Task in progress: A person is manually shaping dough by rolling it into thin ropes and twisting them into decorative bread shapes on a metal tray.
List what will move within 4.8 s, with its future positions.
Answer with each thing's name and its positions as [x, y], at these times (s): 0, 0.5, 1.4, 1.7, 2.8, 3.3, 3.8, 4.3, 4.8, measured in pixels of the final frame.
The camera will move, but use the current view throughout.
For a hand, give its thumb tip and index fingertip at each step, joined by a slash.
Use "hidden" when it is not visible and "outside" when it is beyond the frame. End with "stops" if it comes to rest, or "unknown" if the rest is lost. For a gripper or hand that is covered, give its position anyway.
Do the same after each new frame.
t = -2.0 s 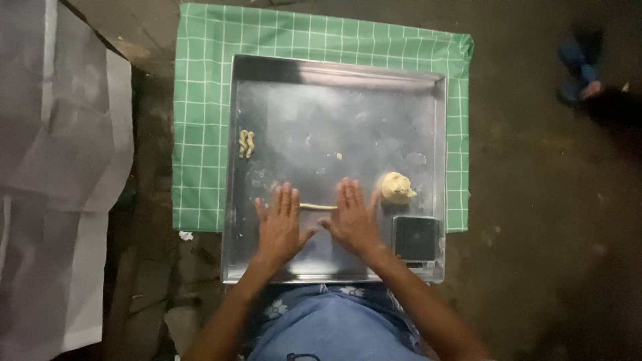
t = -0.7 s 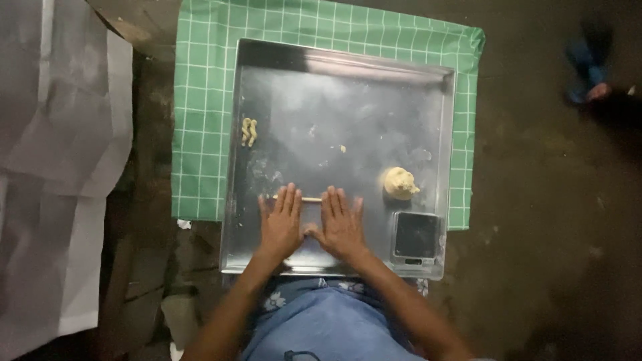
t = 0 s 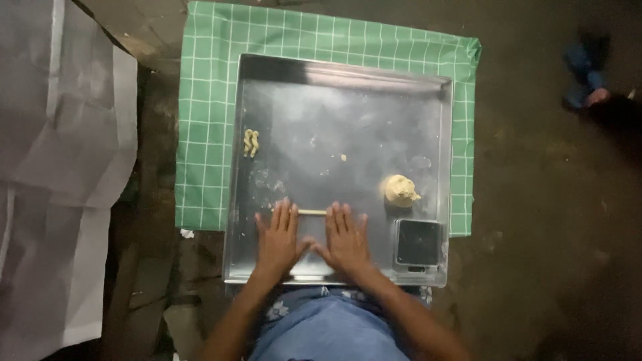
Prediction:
thin dough rope: [311, 212] [311, 208] [310, 210] [309, 207] [329, 208] [329, 209] [329, 213] [329, 210] [327, 206]
left hand: [314, 240]/[295, 207] [309, 230]/[291, 199] [313, 240]/[305, 208] [312, 238]/[300, 204] [315, 213]/[315, 209] [327, 234]/[329, 209] [320, 243]/[324, 215] [322, 231]/[322, 206] [327, 224]/[318, 199]
right hand: [313, 245]/[329, 211] [315, 236]/[330, 203] [297, 244]/[310, 204] [305, 237]/[313, 205] [346, 214]/[344, 211] [327, 233]/[332, 210] [326, 243]/[333, 216] [327, 232]/[335, 206] [332, 225]/[338, 200]

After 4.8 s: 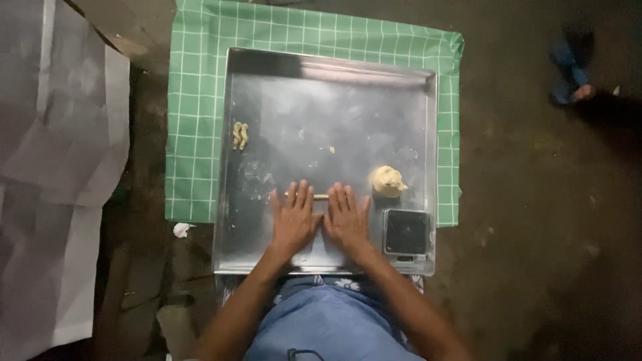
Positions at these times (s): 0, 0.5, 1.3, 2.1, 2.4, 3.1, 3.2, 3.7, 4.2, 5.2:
left hand: [320, 214]/[311, 190] [317, 234]/[307, 204] [320, 225]/[306, 194] [315, 245]/[312, 210] [316, 237]/[310, 201] [316, 229]/[306, 203] [316, 225]/[305, 200] [315, 220]/[302, 193] [312, 231]/[300, 203] [317, 240]/[316, 210]
right hand: [325, 215]/[331, 191] [326, 233]/[337, 207] [328, 222]/[341, 194] [317, 240]/[325, 209] [318, 230]/[326, 201] [319, 234]/[334, 204] [322, 231]/[334, 203] [323, 224]/[338, 194] [330, 234]/[343, 205] [317, 236]/[322, 209]

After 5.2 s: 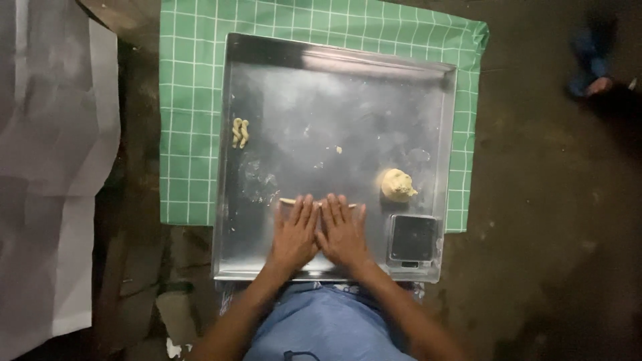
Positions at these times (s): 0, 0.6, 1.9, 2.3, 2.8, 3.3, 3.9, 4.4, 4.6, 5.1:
left hand: [317, 236]/[317, 206] [317, 230]/[309, 194] [311, 236]/[296, 203] [307, 235]/[294, 200] [310, 225]/[296, 191] [310, 227]/[297, 193] [309, 237]/[313, 205] [312, 229]/[309, 194] [316, 241]/[307, 205] [317, 229]/[300, 192]
right hand: [318, 232]/[323, 205] [315, 224]/[329, 194] [328, 240]/[341, 209] [328, 237]/[341, 206] [329, 225]/[345, 194] [333, 228]/[349, 198] [313, 235]/[321, 207] [313, 222]/[323, 194] [314, 238]/[325, 207] [322, 225]/[336, 195]

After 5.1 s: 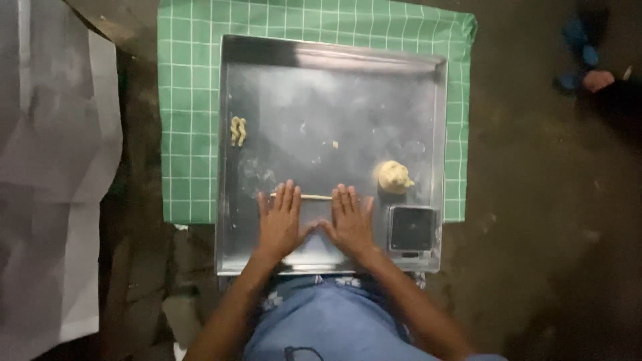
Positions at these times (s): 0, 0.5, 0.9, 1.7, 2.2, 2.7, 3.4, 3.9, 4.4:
left hand: [316, 225]/[298, 189] [309, 238]/[294, 202] [308, 246]/[291, 209] [260, 216]/[235, 194] [293, 213]/[284, 190] [311, 219]/[310, 195] [311, 218]/[308, 187] [312, 227]/[304, 197] [312, 219]/[298, 188]
right hand: [321, 222]/[333, 192] [327, 235]/[338, 205] [332, 241]/[342, 209] [338, 243]/[341, 225] [340, 217]/[342, 204] [312, 224]/[315, 198] [305, 224]/[320, 189] [313, 235]/[326, 200] [322, 222]/[336, 191]

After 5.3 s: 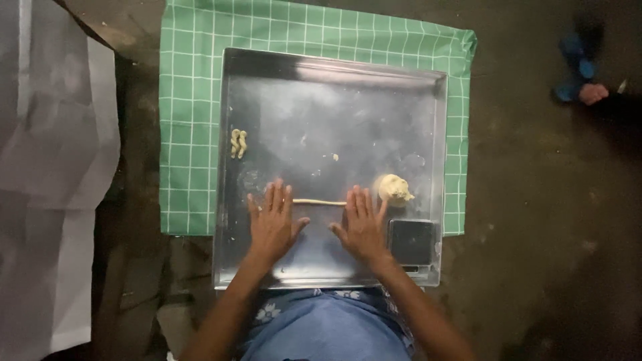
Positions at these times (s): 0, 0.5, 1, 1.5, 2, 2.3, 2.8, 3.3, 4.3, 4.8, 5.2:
left hand: [308, 219]/[288, 189] [308, 234]/[299, 203] [299, 231]/[296, 200] [306, 223]/[295, 192] [303, 234]/[293, 206] [305, 225]/[295, 197] [308, 219]/[301, 191] [308, 211]/[297, 181] [314, 199]/[312, 183] [319, 196]/[315, 193] [309, 193]/[309, 182]
right hand: [330, 225]/[348, 193] [328, 233]/[341, 200] [295, 240]/[309, 201] [302, 225]/[313, 192] [307, 242]/[319, 208] [320, 226]/[339, 193] [306, 225]/[319, 192] [320, 212]/[335, 179] [324, 249]/[327, 228] stops

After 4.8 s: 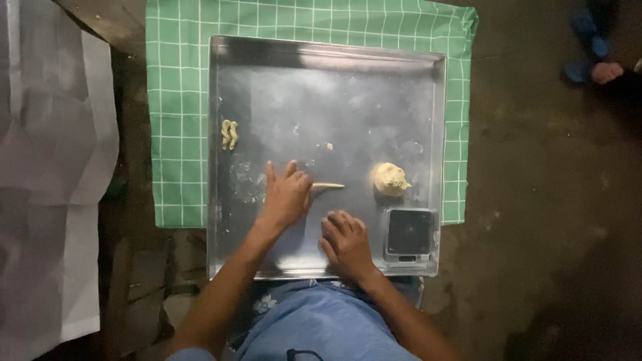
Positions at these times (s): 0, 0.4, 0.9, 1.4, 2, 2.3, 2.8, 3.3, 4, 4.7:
thin dough rope: [310, 185] [308, 188] [314, 178] [329, 147] [339, 161] [348, 160] [350, 163] [341, 173] [335, 179] [327, 184]
left hand: [312, 190]/[308, 186] [302, 186]/[302, 176] [309, 184]/[311, 178] [328, 148]/[328, 142] [336, 161]/[343, 150] [345, 162]/[348, 149] [347, 156]/[350, 145] [342, 172]/[339, 157] [338, 178]/[340, 169] [323, 193]/[334, 179]
right hand: [318, 240]/[320, 221] [319, 240]/[321, 221] [321, 238]/[322, 219] [321, 235]/[321, 220] [355, 168]/[352, 151] [348, 166]/[349, 152] [324, 180]/[358, 148] [332, 176]/[341, 159] [323, 184]/[334, 168] [330, 192]/[327, 180]

